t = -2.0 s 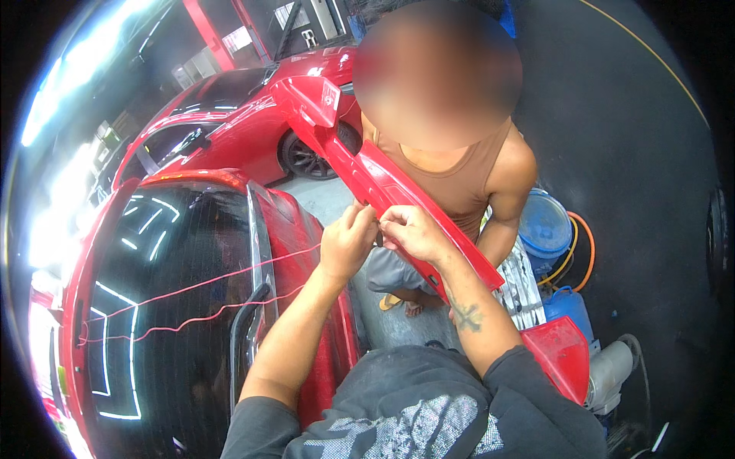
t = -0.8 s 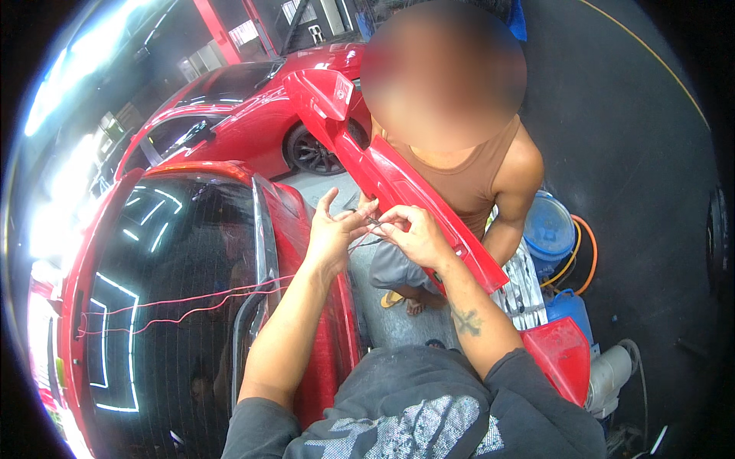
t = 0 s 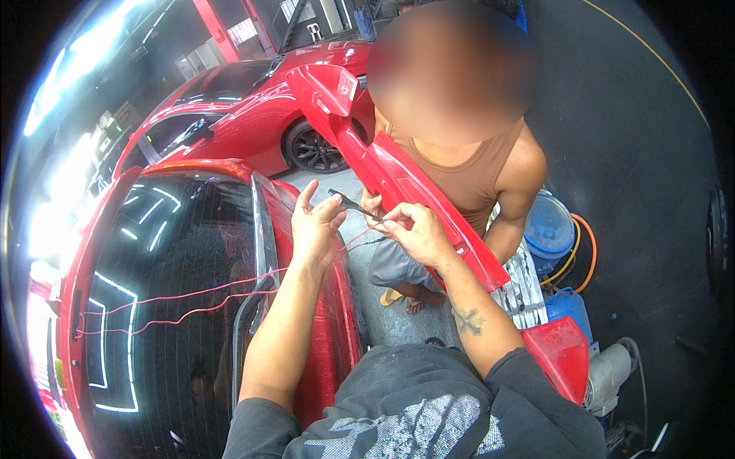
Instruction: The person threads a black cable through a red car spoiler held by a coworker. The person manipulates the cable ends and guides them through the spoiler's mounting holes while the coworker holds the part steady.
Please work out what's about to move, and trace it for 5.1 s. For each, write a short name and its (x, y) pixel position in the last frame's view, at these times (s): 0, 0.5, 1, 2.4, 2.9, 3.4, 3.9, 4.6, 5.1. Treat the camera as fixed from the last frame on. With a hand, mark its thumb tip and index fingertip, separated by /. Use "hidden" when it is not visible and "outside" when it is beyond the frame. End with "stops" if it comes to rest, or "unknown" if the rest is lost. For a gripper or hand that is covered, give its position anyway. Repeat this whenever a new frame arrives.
black tape strip: (354, 205) (354, 206) (355, 212) hidden hidden hidden (446, 359) (457, 361) (466, 362)
pair of thin red wires: (218, 295) (218, 296) (217, 298) (288, 279) (264, 276) (257, 278) stops
left hand: (337, 198)/(315, 184) (339, 200)/(320, 187) (342, 205)/(322, 190) (382, 235)/(379, 234) (301, 180)/(304, 175) (407, 314)/(410, 288) (445, 357)/(452, 332) (481, 338)/(473, 332) (436, 376)/(435, 370)
right hand: (385, 224)/(389, 222) (386, 225)/(390, 224) (384, 228)/(390, 225) (390, 239)/(393, 236) (390, 231)/(391, 224) (400, 328)/(411, 297) (451, 369)/(456, 365) (529, 441)/(560, 429) (476, 407)/(477, 391)

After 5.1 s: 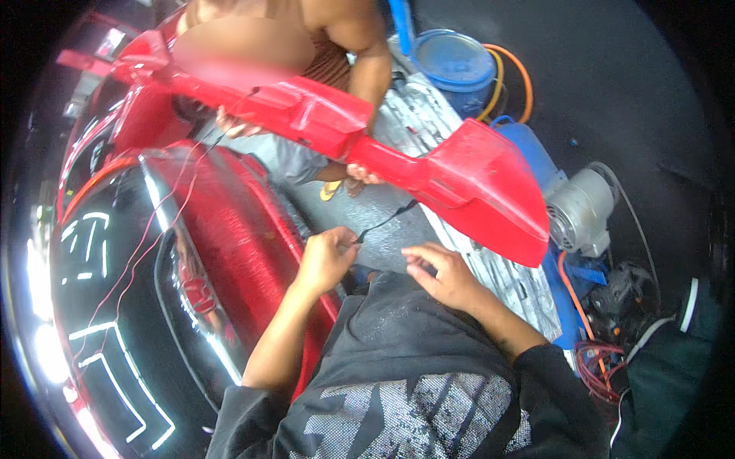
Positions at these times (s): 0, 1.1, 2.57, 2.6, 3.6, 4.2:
black tape strip: (385, 220) (240, 243) (369, 227) (368, 224) (350, 205) (342, 224)
left hand: (356, 247)/(352, 241) (148, 249)/(141, 248) (351, 231)/(353, 178) (356, 235)/(359, 179) (349, 217)/(350, 201) (328, 218)/(335, 202)
right hand: (412, 271)/(405, 251) (350, 246)/(339, 214) (379, 212)/(377, 222) (378, 214)/(377, 223) (360, 211)/(355, 196) (435, 134)/(438, 131)

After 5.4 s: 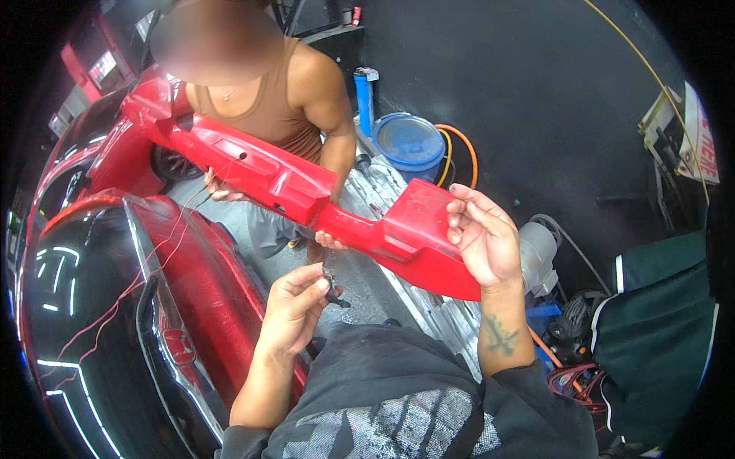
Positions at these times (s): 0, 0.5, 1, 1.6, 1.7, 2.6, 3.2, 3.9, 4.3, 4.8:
black tape strip: (332, 290) (353, 281) (337, 287) (338, 282) (345, 285) (346, 297) (343, 288) (342, 296) (340, 297) (345, 291)
left hand: (322, 281)/(328, 266) (345, 283)/(351, 269) (323, 282)/(329, 266) (331, 284)/(332, 271) (339, 286)/(340, 273) (341, 298)/(343, 287) (337, 296)/(337, 282) (342, 303)/(325, 272) (327, 301)/(320, 289) (333, 283)/(333, 280)
right hand: (476, 204)/(456, 189) (497, 216)/(486, 208) (491, 255)/(495, 243) (481, 271)/(487, 271) (469, 274)/(477, 272) (435, 228)/(435, 232) (480, 257)/(481, 256) (343, 280)/(340, 279) stops

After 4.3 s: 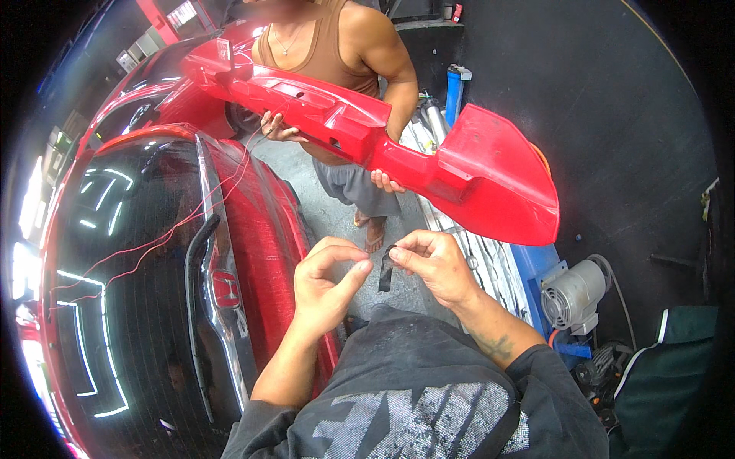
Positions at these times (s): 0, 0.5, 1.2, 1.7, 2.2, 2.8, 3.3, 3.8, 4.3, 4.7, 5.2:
black tape strip: (386, 269) (393, 263) (366, 230) (367, 230) (362, 225) (358, 263) (357, 280) (356, 265) (347, 274) (336, 258) (330, 258)
left hand: (371, 268)/(367, 253) (382, 252)/(382, 249) (355, 218)/(354, 221) (340, 213)/(339, 218) (351, 229)/(350, 216) (342, 255)/(340, 252) (342, 269)/(342, 256) (348, 265)/(346, 255) (298, 237)/(296, 232) (325, 249)/(323, 241) (323, 258)/(322, 248)
right hand: (392, 253)/(392, 253) (391, 256)/(394, 254) (367, 225)/(374, 226) (366, 213)/(372, 220) (363, 217)/(362, 225) (354, 254)/(361, 259) (356, 260)/(359, 265) (360, 265)/(362, 260) (347, 257)/(353, 255) (337, 245)/(340, 248) (337, 256)/(338, 251)

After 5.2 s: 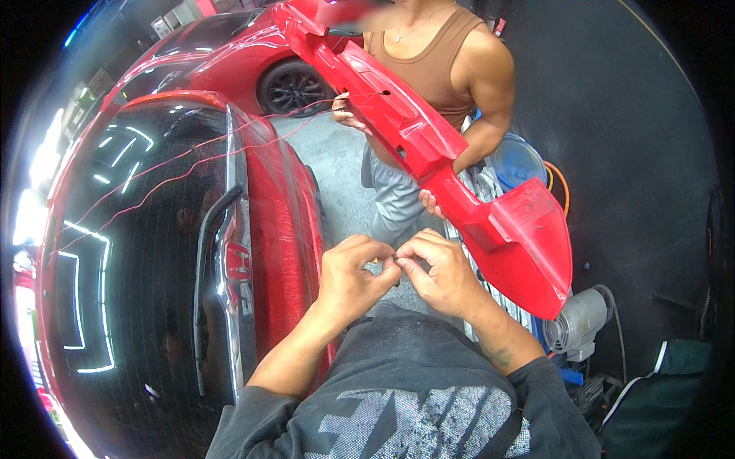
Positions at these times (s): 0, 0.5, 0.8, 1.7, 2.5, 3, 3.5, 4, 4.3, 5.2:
black tape strip: (395, 262) (409, 272) (410, 273) (375, 275) (368, 146) (370, 127) (370, 140) (357, 183) (390, 137) (346, 166)
pair of thin red wires: (193, 157) (193, 157) (193, 157) (193, 157) (189, 168) (189, 160) (186, 195) (188, 202) (189, 198) (199, 245)
left hand: (388, 260)/(389, 252) (386, 245)/(387, 240) (406, 261)/(403, 254) (364, 271)/(367, 257) (342, 103)/(340, 100) (341, 101)/(340, 97) (344, 125)/(340, 124) (362, 156)/(357, 143) (377, 145)/(371, 143) (337, 166)/(343, 163)
right hand: (403, 261)/(404, 256) (414, 250)/(414, 254) (414, 265)/(416, 260) (384, 252)/(362, 260) (372, 120)/(367, 124) (374, 91)/(369, 95) (367, 119)/(363, 123) (376, 134)/(372, 135) (392, 128)/(383, 125) (351, 162)/(352, 169)

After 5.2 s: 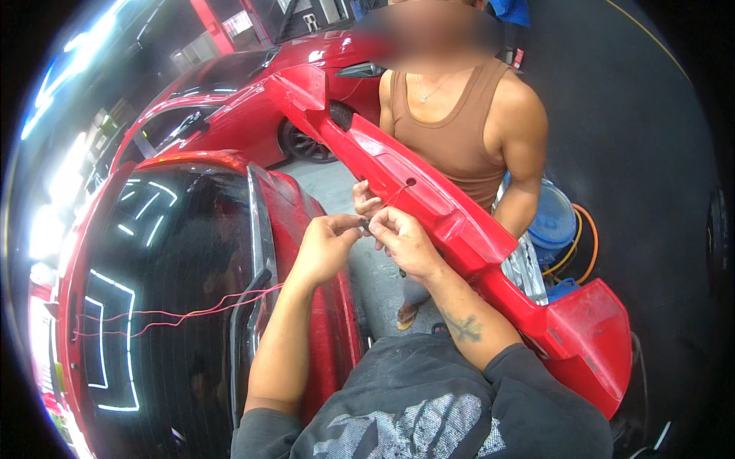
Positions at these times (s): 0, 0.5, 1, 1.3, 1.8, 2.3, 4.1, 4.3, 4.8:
black tape strip: (366, 227) (365, 223) (366, 213) (365, 211) (366, 217) (369, 220) (371, 211) (371, 206) (376, 216)
pair of thin red wires: (218, 305) (218, 305) (228, 284) (236, 269) (224, 277) (216, 278) (192, 256) (190, 255) (190, 247)
left hand: (357, 228)/(363, 224) (353, 212)/(357, 216) (359, 205)/(363, 212) (359, 199)/(363, 202) (358, 217)/(363, 220) (362, 219)/(365, 206) (370, 210)/(361, 201) (371, 207)/(363, 198) (373, 202)/(368, 194)
right hand: (371, 224)/(373, 230) (371, 220)/(372, 226) (369, 210)/(371, 214) (370, 210)/(372, 214) (373, 213)/(372, 219) (373, 216)/(373, 221) (377, 215)/(373, 212) (380, 217)/(381, 210) (387, 200)/(387, 197)

